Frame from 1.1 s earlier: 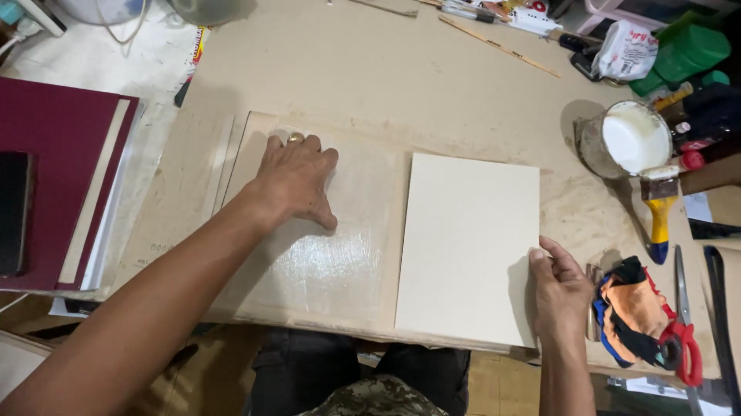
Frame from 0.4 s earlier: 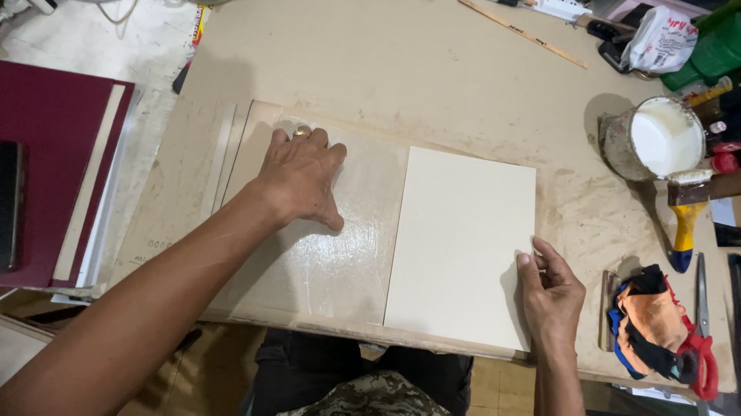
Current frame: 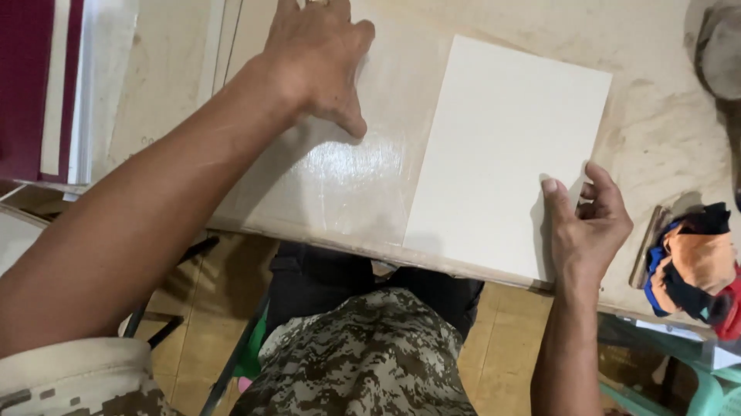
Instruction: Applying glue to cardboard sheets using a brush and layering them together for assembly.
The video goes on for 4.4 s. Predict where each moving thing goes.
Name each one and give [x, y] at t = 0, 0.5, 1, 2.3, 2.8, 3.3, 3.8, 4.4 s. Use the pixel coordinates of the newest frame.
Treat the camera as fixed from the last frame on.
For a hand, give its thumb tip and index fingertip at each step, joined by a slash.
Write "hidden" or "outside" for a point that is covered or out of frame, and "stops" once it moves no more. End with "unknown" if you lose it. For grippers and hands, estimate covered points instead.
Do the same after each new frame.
cream cardboard sheet: [505, 157] [498, 163] [484, 169] [481, 162] [478, 169] [477, 167] [478, 167] [485, 156]
left hand: [360, 144]/[353, 62] [358, 140]/[350, 60] [352, 138]/[352, 57] [244, 116]/[256, 89] [241, 112]/[252, 95] [239, 124]/[253, 93] [231, 125]/[250, 93] [213, 127]/[224, 81]
right hand: [552, 181]/[584, 166] [548, 184]/[579, 170] [537, 182]/[564, 172] [543, 186]/[559, 169] [542, 183]/[559, 168] [541, 182]/[556, 167] [540, 181]/[556, 167] [538, 205]/[560, 162]

